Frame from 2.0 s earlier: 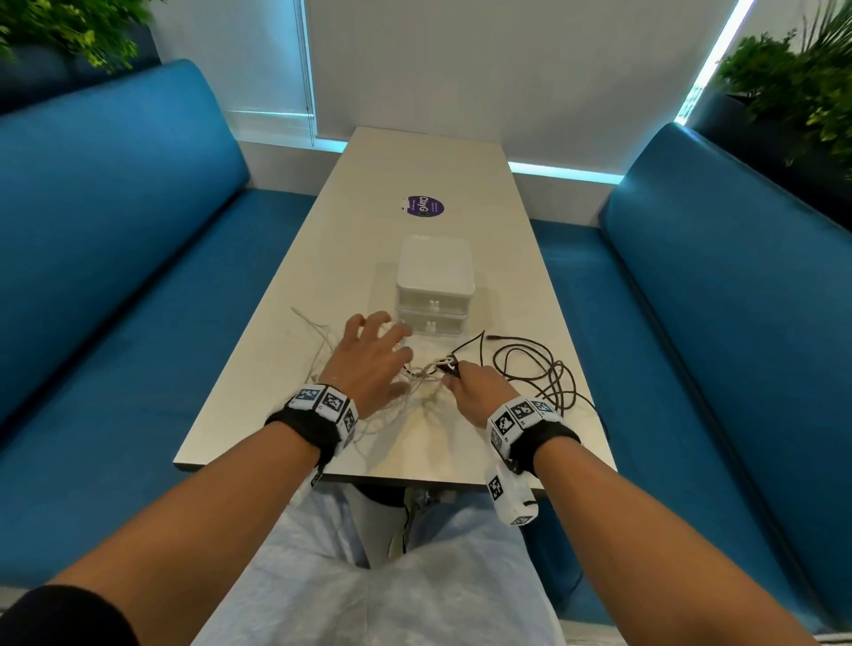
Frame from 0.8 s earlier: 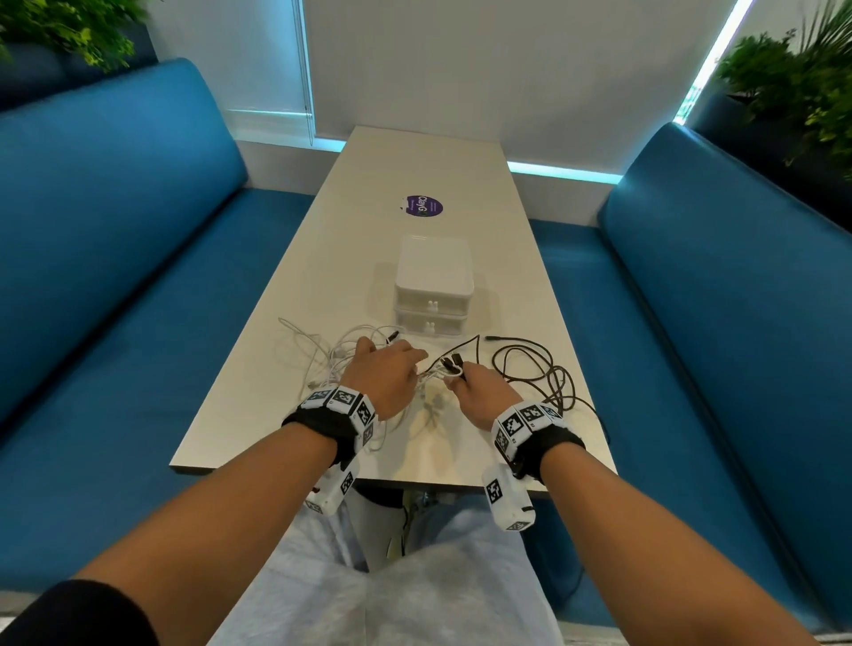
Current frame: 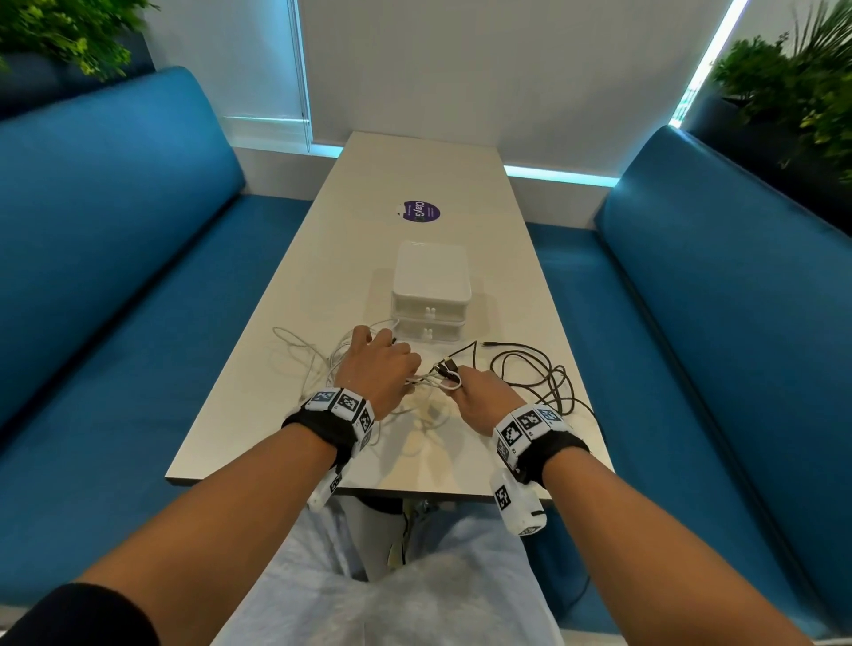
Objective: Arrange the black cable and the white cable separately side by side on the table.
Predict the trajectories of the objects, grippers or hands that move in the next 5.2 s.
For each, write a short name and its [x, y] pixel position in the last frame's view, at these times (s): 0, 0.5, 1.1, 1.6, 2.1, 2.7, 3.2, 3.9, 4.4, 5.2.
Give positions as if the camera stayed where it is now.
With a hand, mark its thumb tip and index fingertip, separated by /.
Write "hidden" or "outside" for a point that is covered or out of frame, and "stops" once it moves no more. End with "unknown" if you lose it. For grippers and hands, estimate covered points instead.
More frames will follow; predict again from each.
left hand: [410, 381]/[405, 376] [382, 378]/[403, 379] [375, 391]/[378, 392] [400, 390]/[404, 377] [385, 381]/[394, 375] [422, 390]/[421, 386] [403, 376]/[409, 381] [392, 389]/[402, 394] [409, 390]/[412, 400] [412, 394]/[407, 388]
right hand: [446, 383]/[460, 392] [453, 381]/[469, 386] [459, 388]/[474, 390] [469, 388]/[482, 390] [473, 387]/[486, 389] [478, 382]/[492, 386] [518, 388]/[526, 392] [486, 358]/[491, 364] [435, 393]/[440, 398] [492, 386]/[496, 392]

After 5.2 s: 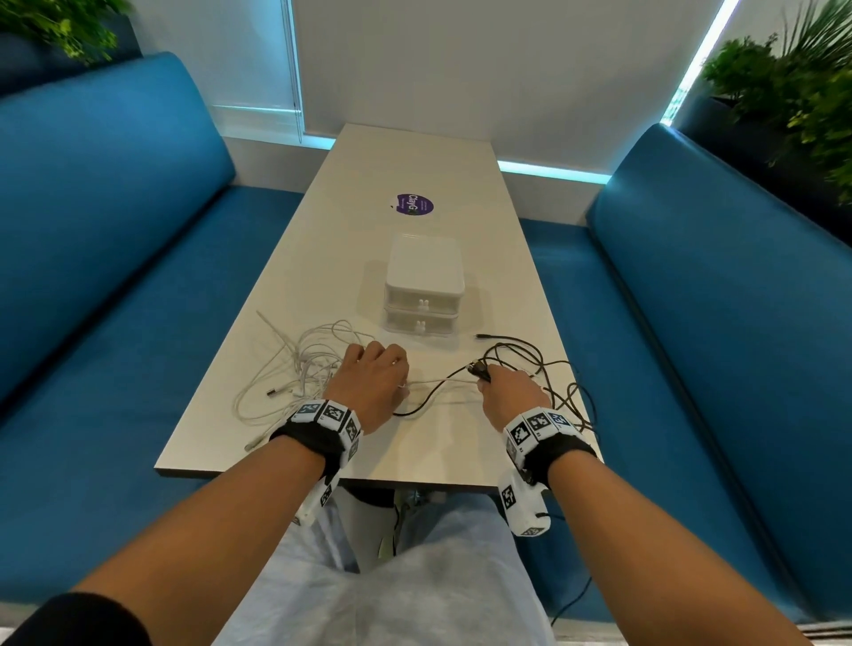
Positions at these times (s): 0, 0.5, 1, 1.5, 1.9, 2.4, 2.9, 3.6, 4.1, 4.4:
left hand: [405, 385]/[400, 379] [388, 384]/[383, 377] [409, 390]/[403, 393] [411, 393]/[404, 396] [398, 385]/[392, 389] [406, 399]/[406, 400] [384, 391]/[393, 389] [411, 386]/[406, 390] [406, 393]/[389, 387] [390, 386]/[398, 377]
right hand: [484, 378]/[489, 383] [497, 385]/[499, 389] [484, 380]/[486, 387] [442, 392]/[445, 400] [513, 382]/[514, 390] [426, 388]/[427, 389] [490, 400]/[489, 397] [431, 396]/[425, 392] [435, 406]/[429, 407] [490, 392]/[487, 392]

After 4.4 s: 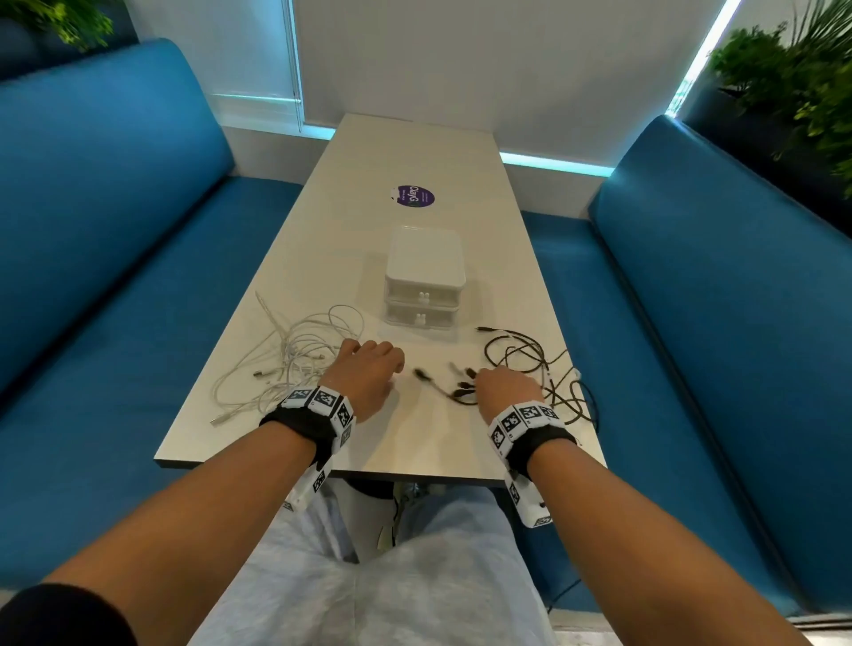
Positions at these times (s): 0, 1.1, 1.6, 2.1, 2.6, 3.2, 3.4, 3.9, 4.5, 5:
black cable: [524, 361] [539, 366] [538, 373] [540, 375] [542, 377] [540, 378] [538, 374] [537, 376] [539, 371] [534, 365]
white cable: [298, 354] [287, 358] [287, 359] [290, 359] [301, 363] [307, 365] [309, 363] [310, 362] [319, 359] [314, 351]
left hand: [389, 379]/[398, 370] [348, 365]/[373, 366] [375, 393]/[354, 392] [366, 377]/[362, 381] [408, 373]/[421, 371] [419, 382]/[425, 398] [410, 381]/[413, 397] [407, 395]/[404, 412] [417, 382]/[412, 396] [396, 379]/[388, 393]
right hand: [490, 386]/[487, 385] [479, 379]/[481, 383] [453, 383]/[445, 393] [451, 383]/[443, 394] [447, 367]/[436, 383] [433, 367]/[438, 389] [461, 366]/[457, 376] [422, 364]/[420, 386] [453, 372]/[459, 378] [474, 378]/[481, 382]

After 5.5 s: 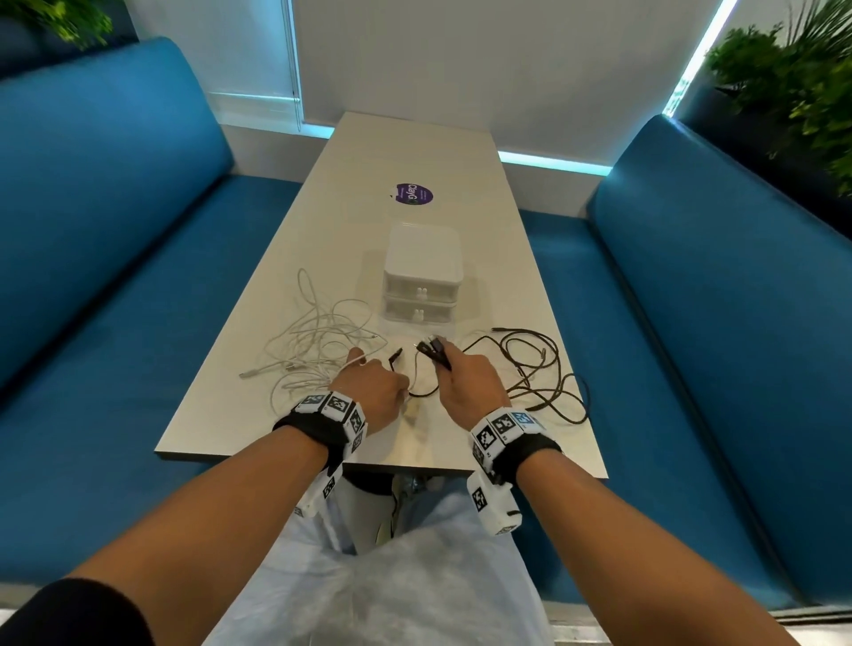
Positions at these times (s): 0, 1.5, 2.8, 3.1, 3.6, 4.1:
left hand: [399, 386]/[390, 399] [406, 381]/[397, 392] [401, 371]/[399, 382] [410, 377]/[397, 380] [410, 384]/[409, 384] [391, 379]/[422, 375]
right hand: [437, 362]/[432, 337] [431, 389]/[436, 390] [478, 376]/[471, 371] [486, 379]/[482, 377] [439, 381]/[446, 381] [459, 375]/[465, 375]

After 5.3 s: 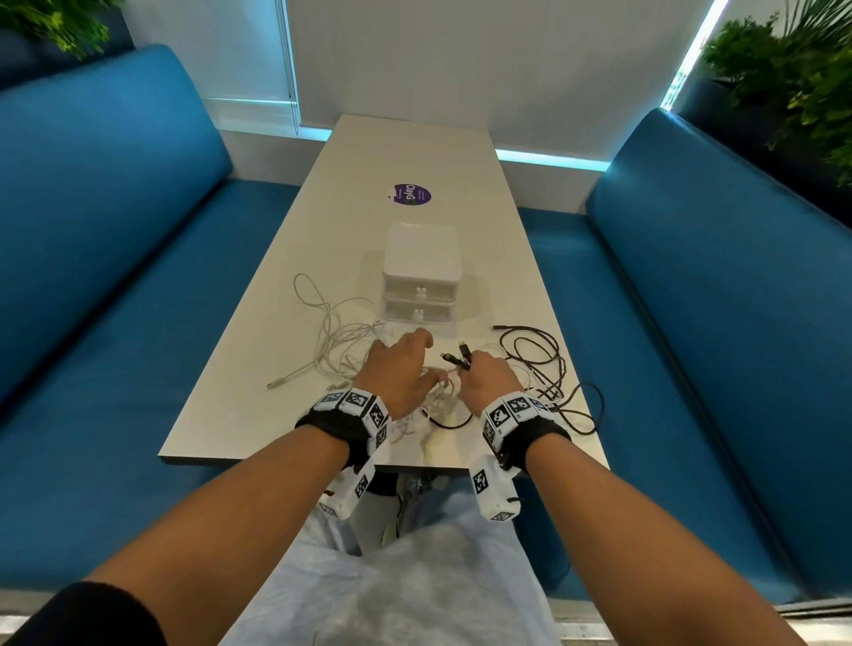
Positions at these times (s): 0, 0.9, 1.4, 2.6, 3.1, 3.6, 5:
black cable: [538, 366] [537, 367] [537, 360] [538, 354] [536, 365] [537, 353] [573, 380]
left hand: [445, 369]/[431, 350] [426, 389]/[418, 384] [422, 371]/[407, 387] [381, 376]/[390, 379] [415, 384]/[402, 394] [381, 377]/[377, 378] [394, 369]/[410, 372]
right hand: [461, 368]/[470, 372] [454, 368]/[464, 375] [478, 366]/[485, 370] [484, 362]/[483, 368] [432, 384]/[428, 386] [513, 373]/[514, 374] [473, 380]/[474, 389]

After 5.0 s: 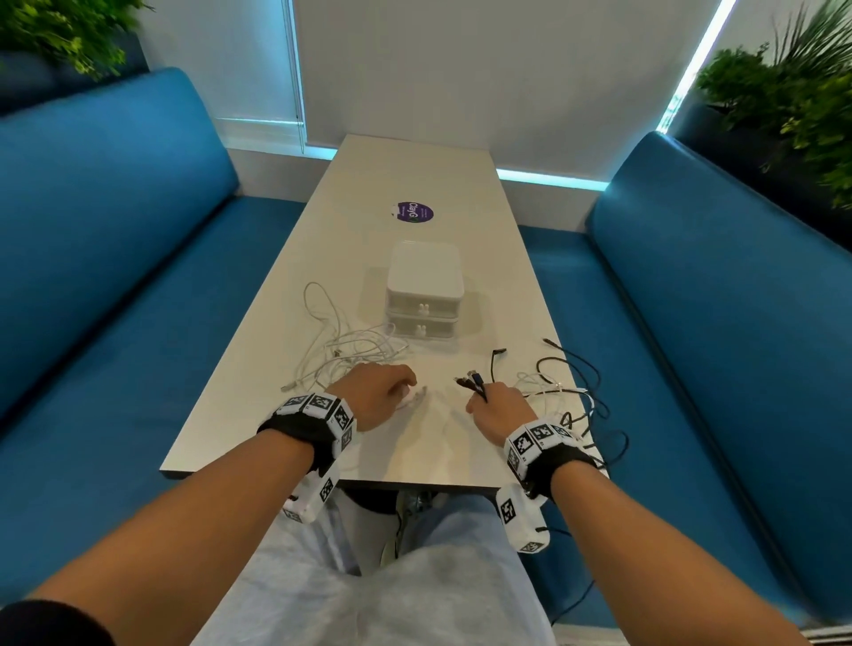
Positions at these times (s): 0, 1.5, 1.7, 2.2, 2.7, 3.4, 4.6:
black cable: [575, 397] [569, 403] [569, 404] [566, 400] [562, 401] [555, 398] [550, 399]
left hand: [397, 385]/[413, 388] [389, 418]/[396, 419] [404, 410]/[400, 409] [425, 396]/[423, 400] [425, 406]/[421, 406] [419, 414]/[417, 409] [403, 386]/[408, 380]
right hand: [476, 396]/[477, 405] [451, 404]/[447, 414] [450, 403]/[447, 412] [436, 384]/[437, 397] [445, 390]/[441, 401] [431, 387]/[428, 394] [426, 394]/[430, 403]

